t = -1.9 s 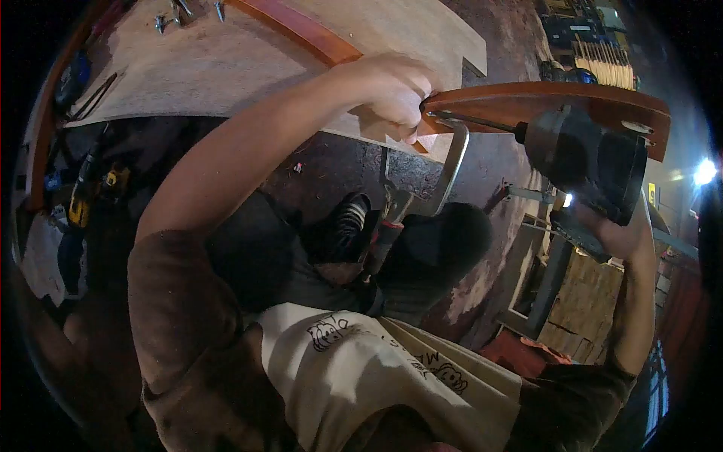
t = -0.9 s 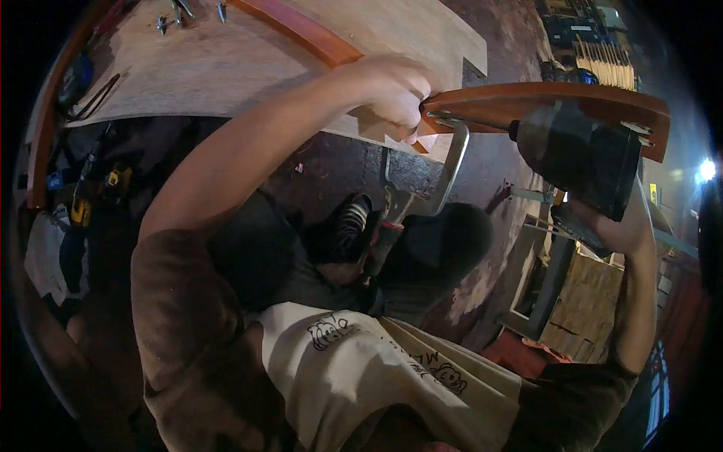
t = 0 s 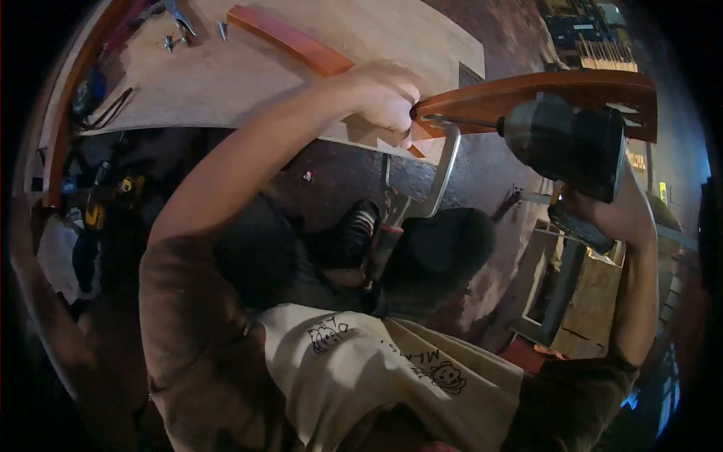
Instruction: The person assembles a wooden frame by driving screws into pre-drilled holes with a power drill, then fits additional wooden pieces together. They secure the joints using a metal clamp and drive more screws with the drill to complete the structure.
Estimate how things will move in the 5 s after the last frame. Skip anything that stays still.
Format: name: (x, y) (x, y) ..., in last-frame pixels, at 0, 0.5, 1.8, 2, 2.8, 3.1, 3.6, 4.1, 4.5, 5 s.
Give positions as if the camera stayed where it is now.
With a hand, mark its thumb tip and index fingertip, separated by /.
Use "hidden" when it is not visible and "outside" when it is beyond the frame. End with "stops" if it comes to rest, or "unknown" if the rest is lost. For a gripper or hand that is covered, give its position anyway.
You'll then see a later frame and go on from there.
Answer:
grey and yellow cordless drill: (567, 156) (671, 224) (647, 202) (633, 183) (591, 173) (588, 172) (580, 196) (585, 171) (639, 207) (599, 239)
L-shaped brown wooden frame piece: (474, 104) (419, 141) (472, 82) (451, 92) (469, 106) (469, 108) (471, 108) (469, 108) (469, 113) (484, 95)
left hand: (398, 134)/(411, 107) (419, 150)/(420, 127) (422, 153)/(415, 117) (384, 143)/(395, 116) (389, 144)/(404, 117) (390, 145)/(401, 118) (387, 140)/(403, 115) (388, 140)/(399, 115) (388, 136)/(405, 116) (419, 148)/(444, 119)
right hand: (571, 195)/(570, 147) (586, 202)/(584, 179) (569, 214)/(579, 179) (582, 219)/(584, 164) (569, 196)/(567, 148) (556, 195)/(563, 133) (554, 209)/(566, 152) (566, 187)/(568, 136) (611, 231)/(618, 188) (611, 237)/(606, 222)

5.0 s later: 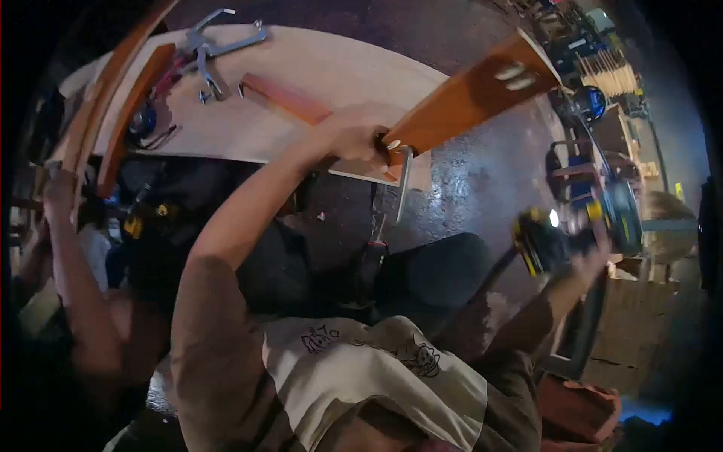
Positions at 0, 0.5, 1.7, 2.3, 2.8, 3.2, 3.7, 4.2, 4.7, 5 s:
grey and yellow cordless drill: (582, 226) (478, 73) (451, 72) stops
L-shaped brown wooden frame piece: (435, 119) (410, 107) (410, 107) (409, 101) (406, 95) (413, 104) (419, 105) (424, 115) (428, 134) (450, 87)
metal locking C-clamp with red handle: (381, 229) (381, 229) (377, 225) (365, 224) (376, 219) (396, 238) (395, 236) (470, 288) (555, 188) (535, 200)
left hand: (386, 164)/(402, 141) (394, 165)/(390, 137) (399, 242)/(382, 215) (451, 123)/(438, 89) (439, 101)/(439, 90) (427, 112)/(424, 95) (396, 144)/(396, 126) (398, 156)/(395, 123) (375, 185)/(385, 148) (395, 185)/(408, 137)
right hand: (596, 222)/(589, 210) (441, 48)/(441, 42) (364, 290)/(353, 259) (368, 283)/(361, 249) (369, 268)/(376, 227) (383, 283)/(386, 249) (376, 286)/(374, 255) (447, 337)/(449, 300) (539, 240)/(535, 217) (528, 246)/(525, 203)

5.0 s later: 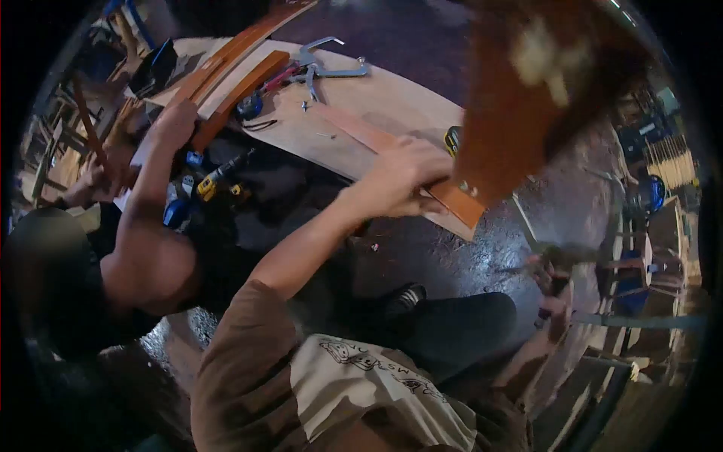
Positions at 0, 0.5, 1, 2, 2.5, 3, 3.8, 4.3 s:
L-shaped brown wooden frame piece: (503, 147) (252, 173) (289, 185) (515, 197) (444, 273) (412, 296) (423, 318) (427, 320)
metal locking C-clamp with red handle: (559, 258) (422, 126) (398, 126) stops
left hand: (437, 211)/(454, 174) (320, 278)/(297, 223) (352, 292)/(333, 248) (542, 316)/(550, 278) (494, 325)/(498, 283) (472, 296)/(476, 270) (475, 298)/(480, 273) (479, 301)/(486, 275)
right hand: (544, 300)/(551, 263) (436, 153)/(416, 125) (410, 144)/(412, 140) (569, 313)/(589, 275) (497, 339)/(532, 297) (503, 292)/(510, 259) (509, 293)/(497, 267) (512, 298)/(500, 270)

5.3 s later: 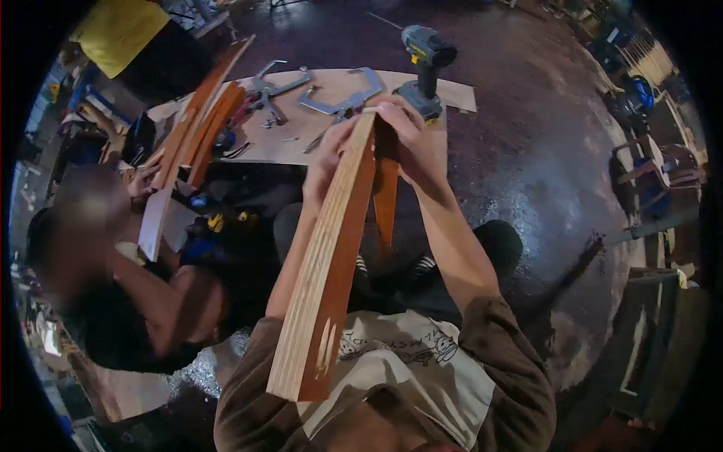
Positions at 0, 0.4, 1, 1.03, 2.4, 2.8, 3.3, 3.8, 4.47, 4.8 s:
grey and yellow cordless drill: (426, 70) (426, 70) (426, 70) (426, 70) (426, 70) (426, 70) (426, 70) (426, 70) (429, 73) (482, 143)
L-shaped brown wooden frame piece: (352, 192) (357, 231) (320, 239) (314, 237) (304, 219) (304, 220) (305, 218) (307, 214) (318, 204) (319, 217)
small metal screw: (291, 139) (291, 139) (291, 139) (291, 139) (363, 14) (357, 12) (355, 10) (355, 11) (357, 9) (344, 46)
left hand: (361, 144)/(360, 116) (308, 161)/(356, 151) (265, 201)/(306, 182) (262, 201)/(303, 181) (267, 190)/(299, 170) (267, 190)/(298, 170) (267, 189)/(301, 171) (266, 187)/(300, 171) (262, 172)/(298, 153) (262, 177)/(297, 159)
right hand: (386, 103)/(370, 102) (339, 151)/(341, 153) (384, 98)/(389, 96) (370, 101)/(374, 98) (358, 6)/(361, 7) (357, 8)/(361, 11) (364, 10)/(368, 15) (462, 39)/(447, 20) (412, 71)/(416, 60) (460, 151)/(459, 136)

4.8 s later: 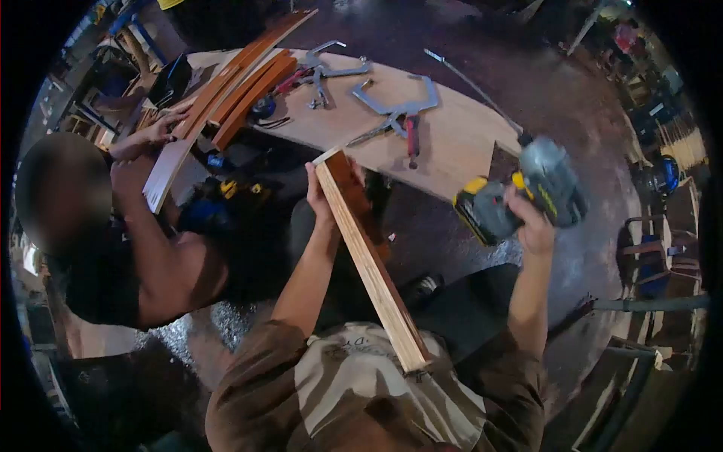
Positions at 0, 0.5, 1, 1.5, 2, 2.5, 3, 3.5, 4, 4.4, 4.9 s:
grey and yellow cordless drill: (531, 194) (450, 318) (438, 313) (438, 313) (440, 320) (437, 328) (426, 339) (431, 336) (442, 333) (412, 347) (409, 347)
L-shaped brown wooden frame piece: (352, 220) (324, 233) (316, 238) (322, 244) (326, 246) (327, 246) (317, 239) (323, 238) (345, 253) (340, 258) (340, 251)
small metal screw: (430, 53) (355, 191) (350, 201) (363, 208) (375, 212) (385, 216) (392, 218) (400, 218) (399, 221) (365, 220) (367, 216)
left hand: (302, 161)/(346, 153) (307, 169)/(353, 167) (305, 167)/(355, 167) (306, 168)/(360, 168) (315, 171)/(363, 171) (310, 167)/(365, 170) (342, 170)/(364, 165) (348, 174)/(375, 170) (321, 172)/(374, 171) (311, 186)/(367, 180) (313, 183)/(371, 183)
right hand: (511, 196)/(515, 182) (423, 328)/(446, 296) (420, 310)/(430, 280) (426, 319)/(440, 275) (430, 327)/(443, 275) (432, 333)/(446, 280) (434, 331)/(445, 289) (449, 325)/(456, 283) (440, 334)/(451, 292) (403, 341)/(409, 318) (403, 336)/(411, 313)

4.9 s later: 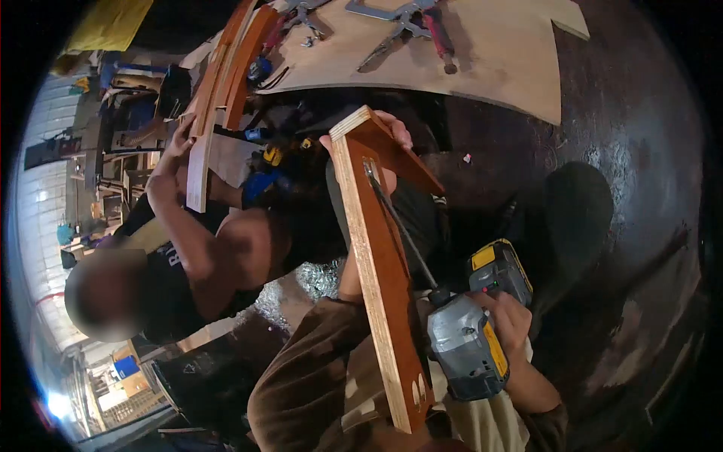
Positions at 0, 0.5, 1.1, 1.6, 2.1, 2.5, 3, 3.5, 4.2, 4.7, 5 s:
right hand: (466, 319)/(474, 290) (469, 316)/(472, 289) (467, 315)/(470, 285) (466, 317)/(468, 291) (469, 307)/(469, 285) (471, 306)/(467, 285) (467, 303)/(465, 280) (471, 302)/(466, 279) (462, 316)/(466, 286) (470, 313)/(470, 288) (468, 312)/(468, 287)

